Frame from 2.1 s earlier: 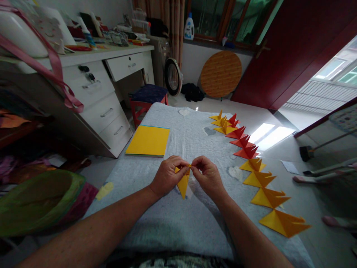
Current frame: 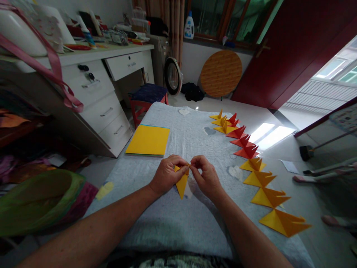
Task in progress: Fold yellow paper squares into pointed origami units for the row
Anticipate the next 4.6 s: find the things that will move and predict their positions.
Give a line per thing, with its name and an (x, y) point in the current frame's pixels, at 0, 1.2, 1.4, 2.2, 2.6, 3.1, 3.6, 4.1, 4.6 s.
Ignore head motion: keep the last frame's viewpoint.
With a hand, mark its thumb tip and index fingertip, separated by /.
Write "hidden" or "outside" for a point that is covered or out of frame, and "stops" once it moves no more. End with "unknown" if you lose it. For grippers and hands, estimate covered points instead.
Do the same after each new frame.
folded yellow origami unit: (181, 182) (180, 183) (179, 183) (188, 168) (191, 164) (191, 165) (185, 175) (185, 177) (187, 172)
left hand: (189, 166)/(188, 170) (188, 165)/(187, 169) (187, 164)/(187, 168) (186, 165)/(184, 165) (190, 173)/(191, 163) (185, 164)/(184, 150) (190, 163)/(189, 161) (187, 161)/(186, 163) (174, 149)/(179, 152)
right hand: (193, 168)/(192, 166) (192, 167)/(192, 171) (192, 167)/(191, 171) (190, 168)/(192, 169) (195, 166)/(196, 167) (200, 165)/(197, 165) (192, 169)/(189, 169) (189, 171)/(191, 176) (192, 168)/(190, 171)

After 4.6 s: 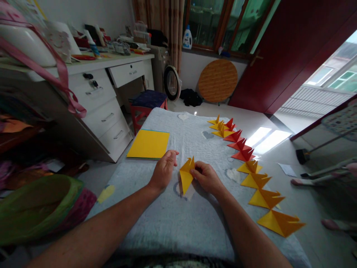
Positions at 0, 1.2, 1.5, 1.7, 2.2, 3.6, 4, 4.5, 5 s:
folded yellow origami unit: (187, 174) (190, 166) (211, 145) (222, 137) (222, 141) (223, 138) stops
left hand: (175, 152)/(179, 155) (190, 169)/(189, 154) (189, 169)/(186, 153) (188, 170)/(187, 153) (189, 170)/(189, 156) (178, 159)/(180, 158) (165, 154)/(162, 149) (161, 160)/(164, 153) (162, 158)/(163, 154)
right hand: (191, 171)/(190, 173) (194, 165)/(195, 165) (215, 145)/(216, 146) (227, 139)/(227, 140) (227, 144)/(224, 144) (225, 143)/(225, 144) (219, 145)/(222, 141) (196, 159)/(194, 159) (196, 160)/(194, 160)

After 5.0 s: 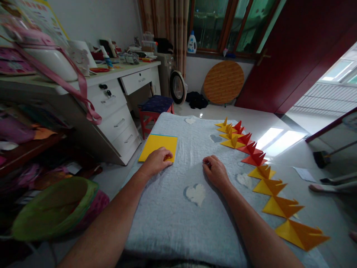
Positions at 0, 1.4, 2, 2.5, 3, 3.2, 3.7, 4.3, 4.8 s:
yellow paper square: (158, 145) (158, 145) (158, 145) (158, 145) (159, 146) (160, 144) (172, 145) (191, 158) (202, 153)
left hand: (171, 162)/(172, 158) (172, 163)/(173, 159) (174, 163)/(174, 160) (170, 165)/(173, 162) (171, 157)/(171, 159) (167, 150)/(166, 152) (176, 153)/(176, 156) (182, 160)/(180, 155) (173, 159)/(170, 157)
right hand: (205, 165)/(203, 164) (205, 165)/(203, 164) (205, 165)/(203, 164) (205, 165)/(203, 165) (205, 165)/(203, 164) (205, 165)/(203, 164) (204, 164)/(203, 153) (202, 162)/(198, 163) (214, 156)/(211, 159)

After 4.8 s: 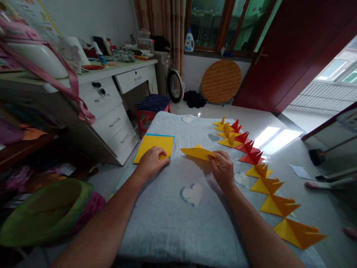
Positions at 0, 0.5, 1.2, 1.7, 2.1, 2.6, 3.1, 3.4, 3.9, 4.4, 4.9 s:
yellow paper square: (198, 153) (197, 154) (194, 154) (195, 167) (198, 170) stops
left hand: (169, 158)/(166, 157) (166, 156)/(166, 159) (165, 153)/(163, 155) (173, 170)/(174, 161) (190, 183)/(187, 187) (187, 180)/(191, 170) (185, 176)/(189, 171) (185, 174)/(188, 169) (185, 173)/(188, 170) stops
right hand: (211, 156)/(208, 158) (208, 157)/(206, 160) (208, 164)/(201, 163) (207, 177)/(201, 183) (207, 180)/(205, 185) (211, 177)/(210, 178) stops

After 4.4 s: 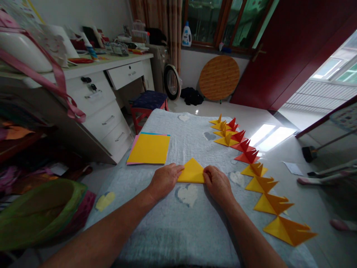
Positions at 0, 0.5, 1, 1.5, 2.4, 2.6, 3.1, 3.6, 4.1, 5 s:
left hand: (181, 172)/(184, 170) (181, 174)/(184, 172) (181, 173)/(184, 170) (181, 173)/(184, 170) (182, 178)/(186, 177) (181, 179)/(186, 177) (181, 178)/(186, 176) (182, 179)/(185, 177) (186, 185)/(192, 179) (197, 209)/(197, 182)
right hand: (205, 173)/(203, 174) (207, 175)/(203, 176) (206, 174)/(203, 174) (207, 174)/(203, 175) (208, 176)/(205, 177) (208, 176)/(205, 177) (208, 176)/(205, 177) (208, 176)/(205, 177) (208, 175)/(205, 176) (201, 184)/(194, 181)

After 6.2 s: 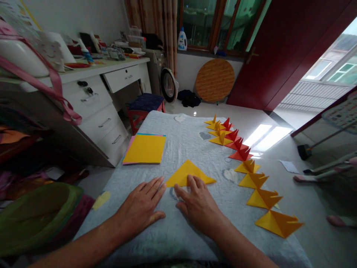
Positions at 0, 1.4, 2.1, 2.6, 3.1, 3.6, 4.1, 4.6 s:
yellow paper square: (189, 174) (189, 174) (189, 175) (189, 175) (188, 175) (188, 175) (187, 167) (188, 171)
left hand: (163, 211)/(167, 188) (166, 197)/(171, 190) (162, 196)/(168, 191) (159, 193)/(161, 193) (177, 185)/(175, 174) (175, 183)/(176, 180) (176, 179)/(178, 176) (175, 183)/(183, 183)
right hand: (177, 203)/(174, 186) (189, 204)/(188, 186) (212, 200)/(212, 187) (216, 195)/(215, 187) (200, 178)/(199, 166) (198, 175)/(195, 167) (205, 173)/(197, 171) (200, 175)/(203, 171)

